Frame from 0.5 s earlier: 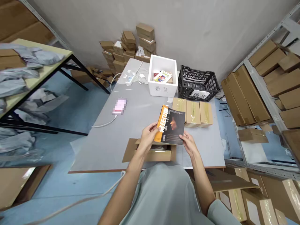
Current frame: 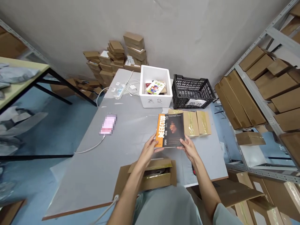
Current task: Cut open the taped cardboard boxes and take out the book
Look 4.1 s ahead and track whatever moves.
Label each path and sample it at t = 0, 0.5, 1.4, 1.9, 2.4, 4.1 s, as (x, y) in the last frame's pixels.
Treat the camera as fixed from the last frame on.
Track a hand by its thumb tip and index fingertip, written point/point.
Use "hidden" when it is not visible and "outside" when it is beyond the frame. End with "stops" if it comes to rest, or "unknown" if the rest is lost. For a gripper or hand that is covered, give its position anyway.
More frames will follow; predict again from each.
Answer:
black and orange book: (170, 130) (187, 102) (185, 96) stops
opened cardboard box: (150, 174) (150, 174) (150, 174) (148, 175) outside hidden
left hand: (157, 141)/(157, 133) (183, 107)/(182, 103) (131, 137)/(130, 136) (121, 182)/(123, 188) outside unknown
right hand: (178, 139)/(179, 131) (198, 111)/(198, 108) (188, 137)/(189, 139) (169, 177)/(168, 175) outside unknown

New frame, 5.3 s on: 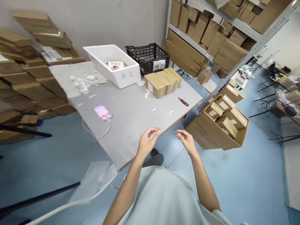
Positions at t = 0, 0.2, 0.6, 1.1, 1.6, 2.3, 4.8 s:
taped cardboard box: (173, 77) (173, 77) (173, 77) (173, 77) (169, 74) (177, 90) (156, 110)
left hand: (160, 130)/(157, 132) (166, 110)/(165, 112) (175, 90)/(174, 93) (177, 79)/(175, 82) (177, 78)/(175, 80) (158, 94)/(155, 96) (148, 118)/(152, 122)
right hand: (176, 133)/(175, 131) (180, 113)/(179, 111) (181, 93)/(182, 91) (174, 81)/(176, 78) (168, 81)/(173, 77) (184, 96)/(183, 86) (170, 110)/(168, 110)

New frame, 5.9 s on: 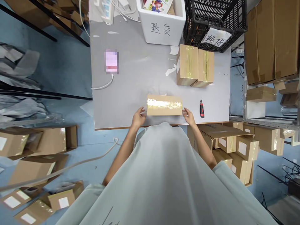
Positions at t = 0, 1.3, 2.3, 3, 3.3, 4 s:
taped cardboard box: (165, 105) (168, 108) (181, 107) (159, 107) (149, 107) (163, 108)
left hand: (149, 112)/(144, 106) (154, 110)/(154, 109) (182, 118)/(184, 114) (144, 104)/(145, 105) unknown
right hand: (182, 111)/(182, 107) (181, 111)/(183, 108) (194, 108)/(191, 107) (164, 118)/(168, 108) (138, 128)/(136, 114) (175, 115)/(174, 112)

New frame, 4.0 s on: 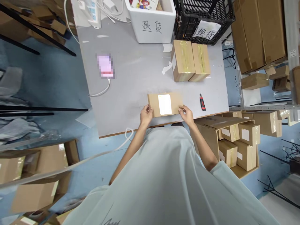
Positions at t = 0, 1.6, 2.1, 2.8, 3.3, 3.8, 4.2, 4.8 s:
red and black utility knife: (202, 103) (202, 103) (196, 101) (188, 102) (185, 103) (160, 106) (159, 106) (154, 106)
taped cardboard box: (183, 60) (197, 57) stops
taped cardboard box: (201, 61) (215, 58) stops
left hand: (152, 108)/(150, 104) (191, 76)/(184, 69) (151, 95)/(141, 96) (152, 107)/(149, 101) (154, 112)/(149, 104) stops
right hand: (178, 110)/(177, 108) (206, 80)/(208, 80) (193, 101)/(194, 102) (186, 100)/(185, 102) (183, 102)/(183, 103) (157, 108)/(162, 107) (155, 108)/(160, 106) (154, 106)/(159, 105)

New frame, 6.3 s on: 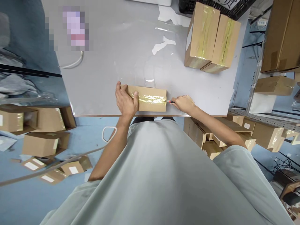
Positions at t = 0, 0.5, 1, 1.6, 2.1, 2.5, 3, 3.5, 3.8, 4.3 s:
taped cardboard box: (147, 99) (137, 100) (144, 97) (142, 100) (140, 99) (141, 100) (139, 99) (135, 97) stops
red and black utility knife: (175, 102) (168, 106) (164, 97) (129, 105) (122, 102) (122, 108) (151, 113) (161, 103) (158, 103) (159, 106)
left hand: (139, 92)/(128, 83) (115, 89)/(110, 82) (127, 87)/(135, 83) (125, 89)/(128, 86) (125, 88)/(128, 86) (125, 89)/(128, 87) (129, 91)/(134, 83) (150, 100)/(157, 95) stops
right hand: (170, 103)/(173, 102) (162, 100)/(165, 104) (155, 98)/(163, 100) (125, 109)/(130, 101) (119, 109)/(127, 105) (122, 117)/(128, 114) (145, 117)/(151, 109) (158, 105)/(159, 100) (156, 107)/(159, 102) (157, 111)/(160, 108)

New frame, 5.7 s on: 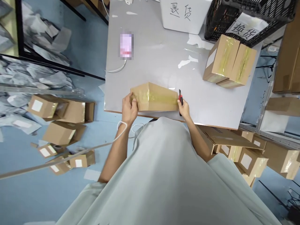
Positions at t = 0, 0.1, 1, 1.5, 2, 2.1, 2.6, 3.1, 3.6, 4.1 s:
taped cardboard box: (155, 97) (161, 97) (170, 103) (170, 104) (170, 105) (170, 104) (170, 104) (169, 105) (162, 104) (172, 104)
red and black utility knife: (180, 101) (186, 99) (172, 106) (164, 104) (175, 106) (180, 107) (197, 110) (194, 111) (187, 112) (190, 103)
left hand: (136, 98)/(134, 92) (141, 97)/(142, 92) (159, 107)/(160, 95) (159, 107)/(160, 96) (156, 108)/(159, 97) (156, 107)/(159, 97) (158, 105)/(157, 96) (160, 98)/(154, 95) (147, 93)/(142, 90) (162, 98)/(163, 96)
right hand: (180, 100)/(179, 101) (184, 101)/(183, 100) (169, 106)/(171, 104) (160, 104)/(162, 102) (170, 106)/(168, 106) (174, 106)/(173, 107) (195, 110)/(192, 109) (195, 113)/(192, 111) (182, 106)/(183, 110) (183, 103)/(187, 104)

